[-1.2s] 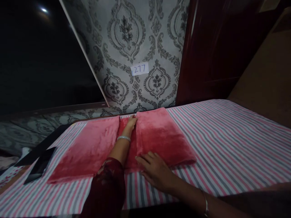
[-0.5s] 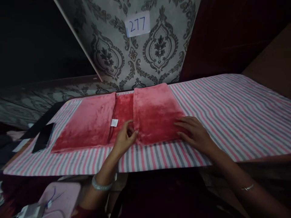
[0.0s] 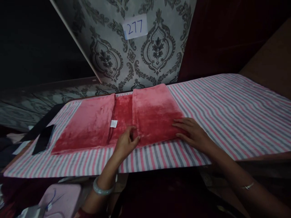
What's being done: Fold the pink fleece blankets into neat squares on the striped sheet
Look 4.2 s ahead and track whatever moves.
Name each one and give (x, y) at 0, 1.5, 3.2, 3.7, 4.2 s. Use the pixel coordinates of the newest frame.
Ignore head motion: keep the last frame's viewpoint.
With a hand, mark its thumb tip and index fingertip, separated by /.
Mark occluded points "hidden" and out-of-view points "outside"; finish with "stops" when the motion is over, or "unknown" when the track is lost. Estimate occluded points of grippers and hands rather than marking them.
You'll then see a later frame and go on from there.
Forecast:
left hand: (139, 136)/(137, 129) (137, 136)/(142, 133) (132, 90)/(133, 91) (134, 93)/(133, 91) (132, 93)/(130, 90)
right hand: (176, 133)/(171, 125) (187, 128)/(180, 128) (144, 138)/(133, 132) (146, 136)/(135, 129) (139, 140)/(130, 133)

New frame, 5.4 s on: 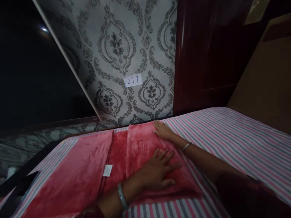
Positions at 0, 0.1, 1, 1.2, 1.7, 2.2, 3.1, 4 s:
pink fleece blanket: (124, 166) (125, 167) (130, 165) (130, 167) (129, 167) (123, 169) (122, 169) (127, 166)
left hand: (177, 187)/(181, 165) (176, 189)/(182, 167) (142, 127)/(141, 121) (141, 131)/(137, 128) (141, 133)/(137, 128) (107, 165)/(105, 154) (94, 196)/(102, 188) (107, 192)/(106, 173)
right hand: (154, 131)/(153, 123) (153, 132)/(153, 125) (152, 127)/(150, 123) (152, 131)/(152, 126) (152, 132)/(152, 126) (144, 136)/(142, 129) (109, 141)/(108, 135) (105, 151)/(110, 140)

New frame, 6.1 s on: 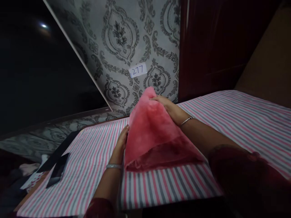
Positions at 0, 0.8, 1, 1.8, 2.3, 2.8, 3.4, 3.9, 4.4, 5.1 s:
pink fleece blanket: (155, 132) (162, 135) (162, 135) (160, 139) (161, 142) (161, 140) (161, 140) (160, 135) (162, 136) (161, 131)
right hand: (151, 103)/(152, 103) (180, 128)/(175, 122) (182, 131)/(179, 122) (182, 125)/(183, 118) (166, 112)/(168, 107) (167, 111)/(168, 111) (170, 112)/(167, 116) (167, 107)/(167, 103) (193, 133)/(191, 130) (182, 118)/(176, 109)

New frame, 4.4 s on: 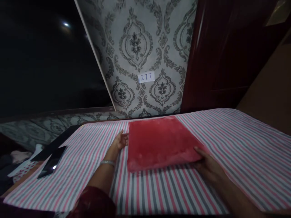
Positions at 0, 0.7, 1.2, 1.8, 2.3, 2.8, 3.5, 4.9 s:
right hand: (191, 144)/(190, 140) (182, 127)/(177, 117) (183, 134)/(183, 130) (192, 144)/(191, 141) (186, 130)/(185, 117) (190, 142)/(189, 130) (177, 123)/(176, 114) (168, 120)/(169, 117)

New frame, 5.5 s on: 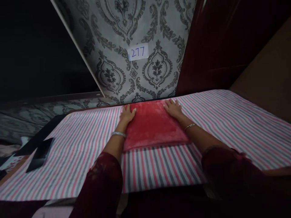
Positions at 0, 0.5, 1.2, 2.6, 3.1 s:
pink fleece blanket: (152, 124) (153, 124) (152, 125) (153, 141) (154, 143)
left hand: (136, 109)/(128, 105) (148, 142)/(149, 129) (125, 145)/(136, 137) unknown
right hand: (163, 105)/(164, 101) (160, 130)/(158, 121) (185, 141)/(175, 129) (170, 106)/(169, 103) (159, 118)/(159, 111)

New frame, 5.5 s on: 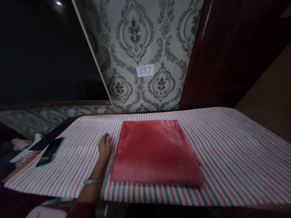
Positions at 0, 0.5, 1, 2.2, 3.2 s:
left hand: (108, 136)/(110, 133) (107, 138)/(109, 135) (125, 132)/(125, 125) (144, 132)/(141, 125) (143, 126)/(140, 119)

